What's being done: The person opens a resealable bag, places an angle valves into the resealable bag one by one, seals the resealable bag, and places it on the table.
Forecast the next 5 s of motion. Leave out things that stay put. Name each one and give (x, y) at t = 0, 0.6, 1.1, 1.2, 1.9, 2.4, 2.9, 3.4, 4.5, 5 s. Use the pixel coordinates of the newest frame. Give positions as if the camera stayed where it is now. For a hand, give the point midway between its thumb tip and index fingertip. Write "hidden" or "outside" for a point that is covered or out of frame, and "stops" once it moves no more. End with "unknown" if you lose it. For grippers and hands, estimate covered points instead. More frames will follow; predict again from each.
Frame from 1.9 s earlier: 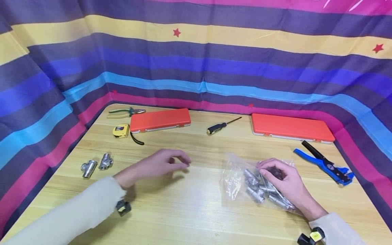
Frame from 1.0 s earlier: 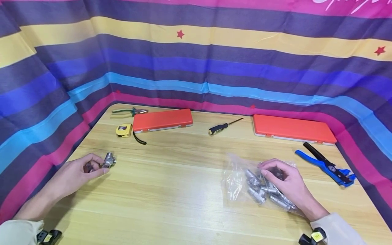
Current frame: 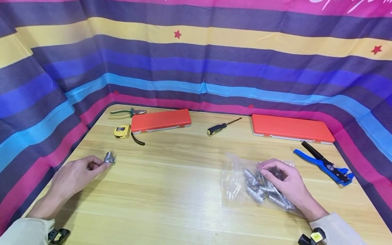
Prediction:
silver metal angle valve: (109, 159) (129, 163) (191, 166) (203, 169) (249, 180) hidden hidden hidden hidden hidden
silver metal angle valve: (88, 168) (88, 168) (88, 168) (88, 168) (88, 168) (88, 168) (88, 168) (87, 166) (135, 159) (215, 172)
left hand: (102, 167) (122, 166) (185, 170) (197, 172) (239, 184) (170, 157) (95, 162) (80, 173) (127, 164) (208, 175)

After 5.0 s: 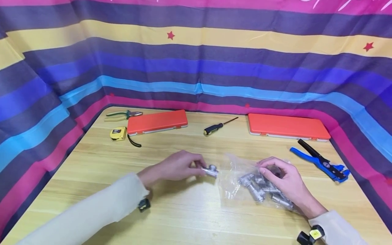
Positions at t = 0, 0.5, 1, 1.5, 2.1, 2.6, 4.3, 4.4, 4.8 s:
silver metal angle valve: (210, 171) (246, 169) hidden hidden hidden hidden hidden hidden hidden
clear resealable plastic bag: (255, 182) (258, 182) (258, 182) (256, 183) (244, 169) (229, 149) (220, 157) (220, 158) (215, 163)
left hand: (204, 175) (235, 178) (225, 189) (230, 203) (206, 166) (193, 124) (196, 135) (198, 137) (199, 137)
right hand: (261, 171) (261, 171) (256, 156) (226, 158) (240, 133) (265, 124) (265, 128) (250, 124) (206, 138)

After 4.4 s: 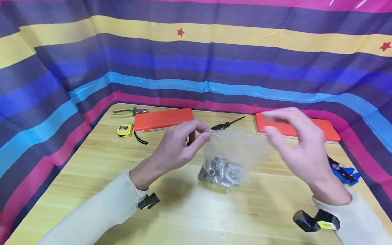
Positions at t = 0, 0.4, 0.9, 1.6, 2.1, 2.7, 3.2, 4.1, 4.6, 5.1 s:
clear resealable plastic bag: (230, 158) (226, 162) (221, 163) (223, 160) (226, 159) (226, 158) (232, 154) (230, 165) stops
left hand: (208, 136) (209, 136) (206, 137) (200, 134) (199, 133) (198, 132) (200, 131) (209, 138) stops
right hand: (262, 124) (217, 137) (219, 140) (254, 146) (274, 146) (267, 143) (284, 142) (220, 139) (217, 140) (221, 139)

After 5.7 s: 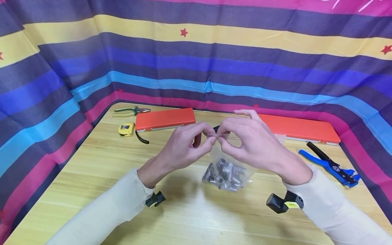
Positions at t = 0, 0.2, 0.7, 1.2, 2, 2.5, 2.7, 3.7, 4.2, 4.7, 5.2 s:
right hand: (220, 140) (220, 139) (227, 139) (239, 140) (255, 142) (274, 144) (274, 144) (272, 145) (272, 145) (273, 146) (281, 147)

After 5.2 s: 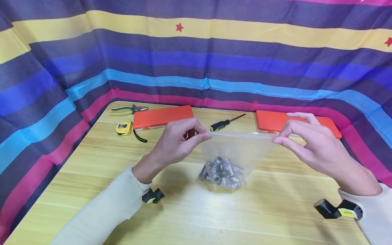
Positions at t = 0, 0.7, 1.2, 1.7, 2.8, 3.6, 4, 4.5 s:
right hand: (280, 145) (279, 146) (264, 132) (222, 138) (237, 140) (267, 151) (275, 149) (279, 149)

